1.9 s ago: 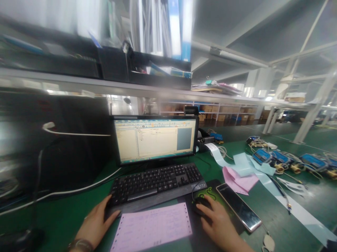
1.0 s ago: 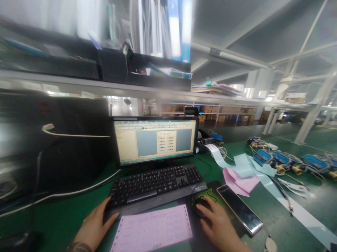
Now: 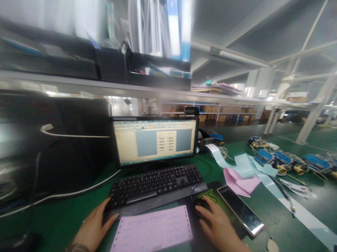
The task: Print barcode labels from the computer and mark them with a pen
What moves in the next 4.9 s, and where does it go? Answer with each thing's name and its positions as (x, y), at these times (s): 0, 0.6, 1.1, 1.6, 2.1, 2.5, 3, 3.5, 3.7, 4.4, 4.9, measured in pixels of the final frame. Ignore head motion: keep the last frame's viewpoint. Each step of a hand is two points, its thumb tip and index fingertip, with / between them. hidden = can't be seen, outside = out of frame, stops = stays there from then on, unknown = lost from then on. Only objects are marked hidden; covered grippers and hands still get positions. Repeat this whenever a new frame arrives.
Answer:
black computer mouse: (203, 208) (201, 208) (201, 209) (201, 209) (202, 217) hidden hidden hidden (205, 215) stops
right hand: (205, 221)/(197, 208) (204, 222)/(196, 209) (203, 223)/(196, 210) (204, 225)/(196, 212) (205, 227)/(199, 208) (181, 205)/(176, 197) (125, 192)/(123, 191) (163, 172)/(160, 171) (192, 166)/(193, 164) (192, 169)/(193, 167) (189, 174)/(190, 172)

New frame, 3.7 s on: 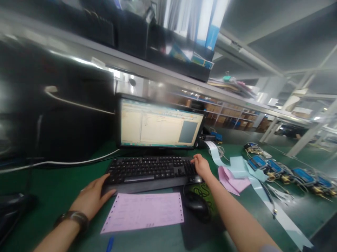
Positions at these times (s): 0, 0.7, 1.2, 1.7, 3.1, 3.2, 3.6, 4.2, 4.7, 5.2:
black computer mouse: (196, 205) (196, 205) (196, 205) (194, 202) (195, 199) stops
right hand: (191, 158)/(192, 157) (190, 161)/(192, 160) (187, 165)/(188, 164) (194, 213)/(192, 196) (197, 211)/(191, 197) stops

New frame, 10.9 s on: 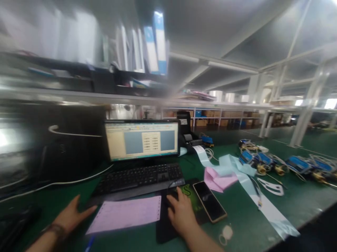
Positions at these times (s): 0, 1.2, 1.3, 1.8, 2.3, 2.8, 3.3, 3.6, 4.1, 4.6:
left hand: (93, 201)/(81, 195) (96, 203)/(87, 192) (96, 203)/(87, 192) (96, 203)/(88, 192) (99, 201)/(93, 189) (99, 201)/(99, 191) (103, 203)/(100, 192) stops
right hand: (172, 210)/(168, 196) (177, 212)/(169, 202) (177, 212)/(169, 203) (176, 212)/(169, 203) (172, 215)/(168, 202) (171, 211)/(172, 194) (129, 178)/(126, 179) (130, 168)/(128, 168) (133, 164)/(131, 163) (124, 175)/(124, 175)

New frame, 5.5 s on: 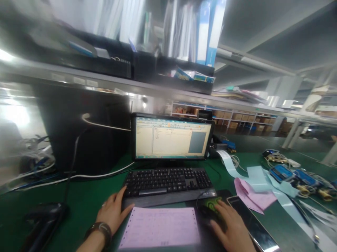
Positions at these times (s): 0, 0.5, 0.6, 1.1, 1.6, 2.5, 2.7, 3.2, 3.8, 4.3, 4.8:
right hand: (215, 223)/(215, 207) (213, 230)/(213, 210) (214, 221)/(212, 204) (190, 170)/(191, 168) (180, 174)/(181, 173) (167, 176)/(163, 176) (161, 177)/(157, 178) (166, 176)/(163, 175) (163, 178)/(159, 177) (165, 176)/(162, 175) (156, 180)/(151, 178)

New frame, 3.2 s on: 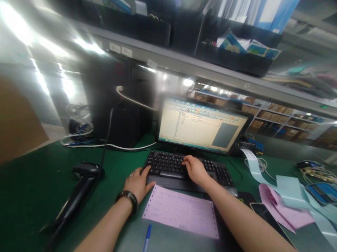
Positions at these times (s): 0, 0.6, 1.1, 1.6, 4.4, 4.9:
right hand: (187, 162)/(184, 160) (184, 163)/(181, 161) (187, 162)/(183, 160) (177, 164)/(172, 160) (235, 173)/(231, 171) (226, 165)/(223, 166)

